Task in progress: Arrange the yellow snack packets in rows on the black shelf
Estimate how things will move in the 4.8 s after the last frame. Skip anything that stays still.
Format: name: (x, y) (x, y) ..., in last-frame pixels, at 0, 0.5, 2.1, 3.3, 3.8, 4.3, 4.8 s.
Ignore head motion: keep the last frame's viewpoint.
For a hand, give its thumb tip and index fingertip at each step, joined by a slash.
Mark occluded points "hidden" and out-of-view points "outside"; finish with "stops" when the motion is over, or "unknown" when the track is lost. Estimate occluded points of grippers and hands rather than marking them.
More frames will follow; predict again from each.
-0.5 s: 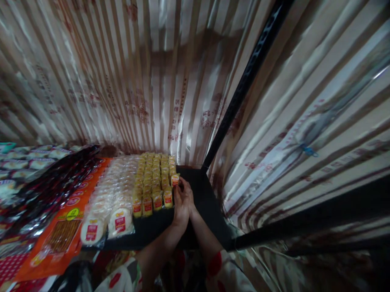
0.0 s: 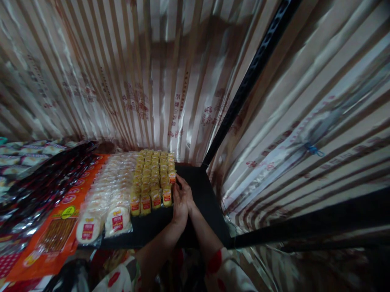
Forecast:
yellow snack packet: hidden hidden hidden (151, 271) (164, 265) (181, 228) (181, 189)

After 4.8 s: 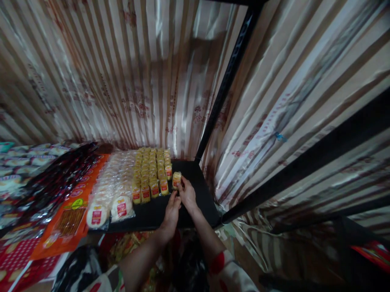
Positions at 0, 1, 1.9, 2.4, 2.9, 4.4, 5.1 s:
yellow snack packet: hidden hidden hidden hidden hidden (160, 244) (177, 193)
left hand: (178, 197)/(177, 191) (175, 190)/(173, 184) (149, 264)/(154, 260) unknown
right hand: (179, 183)/(179, 176) (174, 183)/(171, 176) (156, 252)/(152, 249) (155, 255)/(153, 254) (154, 252)/(149, 252) (162, 249)/(159, 237) (179, 197)/(178, 192)

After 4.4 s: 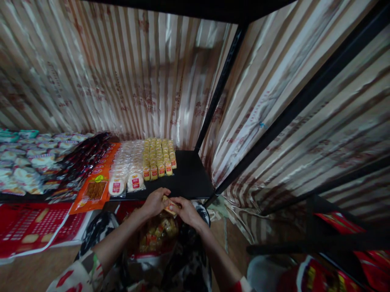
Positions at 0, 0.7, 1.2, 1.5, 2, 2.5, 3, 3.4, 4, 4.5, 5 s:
yellow snack packet: (169, 204) (181, 171) (176, 164) (176, 166) stops
left hand: (167, 201)/(171, 194) (178, 192)/(182, 181) (178, 184)/(180, 174) (176, 184)/(179, 174) (174, 185)/(175, 172) (175, 185)/(177, 172) (168, 206)/(173, 197) (145, 229)/(148, 229) unknown
right hand: (170, 207)/(168, 200) (183, 175)/(181, 172) (179, 168)/(179, 165) (178, 169)/(179, 163) (177, 168)/(176, 164) (177, 168)/(178, 165) (174, 186)/(172, 181) (152, 226)/(148, 227) (158, 224)/(154, 224) (154, 225)/(151, 221) (157, 220)/(156, 211)

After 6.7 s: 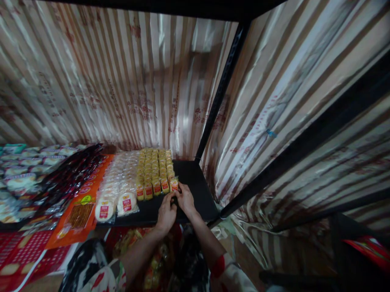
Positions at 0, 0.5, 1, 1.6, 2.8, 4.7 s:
yellow snack packet: hidden hidden hidden hidden (144, 257) (176, 156)
left hand: (173, 206)/(176, 194) (172, 203)/(176, 191) (171, 203)/(175, 190) (152, 241)/(159, 241) (141, 264)/(144, 256) unknown
right hand: (176, 191)/(175, 182) (177, 189)/(175, 180) (175, 189)/(174, 181) (165, 217)/(163, 211) (154, 249)/(147, 248) (179, 162)/(177, 160)

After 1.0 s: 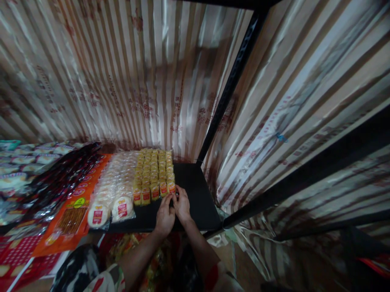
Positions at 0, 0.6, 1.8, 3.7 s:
yellow snack packet: hidden hidden (138, 270) (177, 158)
left hand: (170, 210)/(174, 196) (148, 251)/(155, 252) (134, 277)/(139, 267) unknown
right hand: (175, 194)/(174, 186) (163, 226)/(161, 219) (150, 261)/(143, 259) (179, 165)/(178, 162)

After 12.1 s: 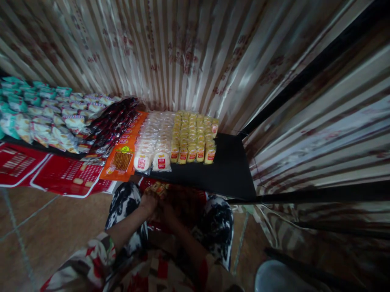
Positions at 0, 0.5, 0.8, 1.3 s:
yellow snack packet: hidden hidden (160, 201) (169, 202)
left hand: (153, 203)/(157, 200) (154, 203)/(155, 199) (158, 203)/(161, 195) (171, 208)/(171, 197)
right hand: (159, 208)/(151, 205) (165, 205)/(159, 203) (164, 208)/(160, 200) (175, 206)/(170, 201)

